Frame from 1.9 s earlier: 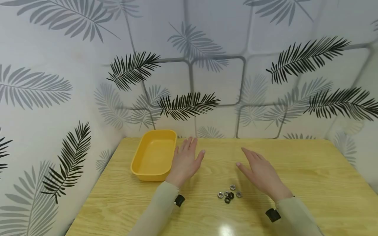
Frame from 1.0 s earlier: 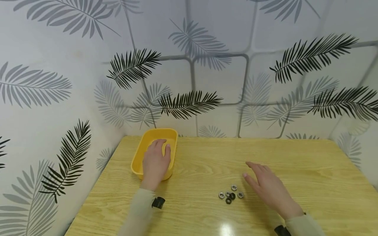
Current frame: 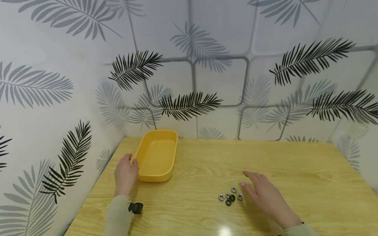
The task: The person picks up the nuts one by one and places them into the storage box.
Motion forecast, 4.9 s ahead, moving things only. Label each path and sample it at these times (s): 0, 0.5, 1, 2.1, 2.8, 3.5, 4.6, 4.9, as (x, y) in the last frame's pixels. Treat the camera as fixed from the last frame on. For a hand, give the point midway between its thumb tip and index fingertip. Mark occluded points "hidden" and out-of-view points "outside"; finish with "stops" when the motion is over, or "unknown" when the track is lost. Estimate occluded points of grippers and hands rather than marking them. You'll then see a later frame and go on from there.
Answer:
yellow plastic storage box: (156, 155) (156, 155) (156, 155) (177, 158) (195, 158) (205, 159) stops
left hand: (139, 154) (139, 161) (140, 161) (157, 159) (173, 157) (183, 155) stops
right hand: (239, 172) (239, 174) (242, 175) (240, 190) (238, 191) (238, 191) (238, 187) (235, 186)

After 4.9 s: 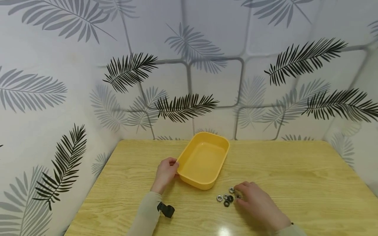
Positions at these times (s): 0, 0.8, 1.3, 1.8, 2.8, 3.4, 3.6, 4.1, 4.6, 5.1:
silver hex nut: (239, 197) (238, 194) (240, 196) (240, 197) (248, 201) (251, 198) (252, 196) (252, 191) (252, 187) (250, 179)
right hand: (232, 187) (231, 187) (234, 190) (236, 192) (243, 196) (247, 192) (248, 191) (248, 187) (247, 183) (246, 176)

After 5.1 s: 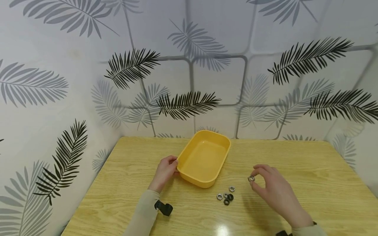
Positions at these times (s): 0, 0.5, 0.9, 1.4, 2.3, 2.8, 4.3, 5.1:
silver hex nut: (251, 178) (250, 171) (246, 165) (244, 160) (233, 155) (228, 155) (214, 153) (208, 154)
right hand: (247, 175) (245, 169) (242, 163) (240, 158) (230, 153) (226, 153) (213, 151) (206, 151)

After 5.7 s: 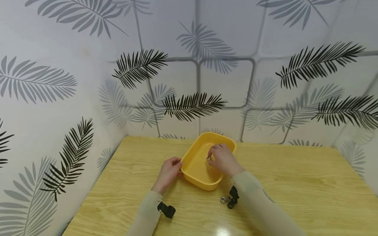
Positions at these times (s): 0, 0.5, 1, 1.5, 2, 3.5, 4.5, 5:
right hand: (209, 156) (206, 156) (210, 156) (215, 156) (220, 157) (232, 182) (232, 193) (234, 192)

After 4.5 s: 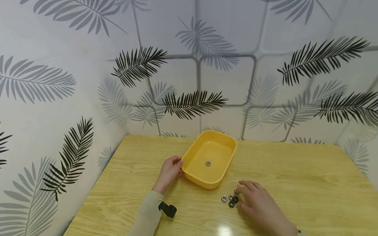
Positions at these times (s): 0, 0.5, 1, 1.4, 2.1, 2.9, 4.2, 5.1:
silver hex nut: (236, 191) (236, 191) (236, 191) (237, 192) (237, 192) (239, 192) (243, 191) (244, 184)
right hand: (233, 191) (235, 191) (236, 189) (235, 188) (235, 189) (234, 188) (239, 186) (240, 180)

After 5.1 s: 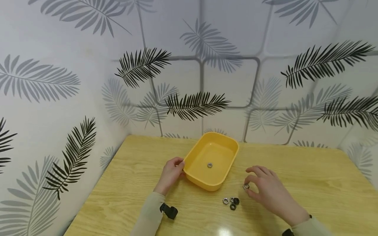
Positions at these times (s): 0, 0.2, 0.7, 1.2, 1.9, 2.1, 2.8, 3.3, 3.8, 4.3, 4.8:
silver hex nut: (246, 186) (247, 184) (245, 175) (243, 167) (238, 158) (236, 156) (229, 149) (224, 149) (220, 150) (217, 152) (216, 164)
right hand: (242, 183) (242, 181) (241, 173) (239, 165) (234, 157) (233, 154) (226, 148) (222, 147) (218, 148) (215, 149) (214, 151)

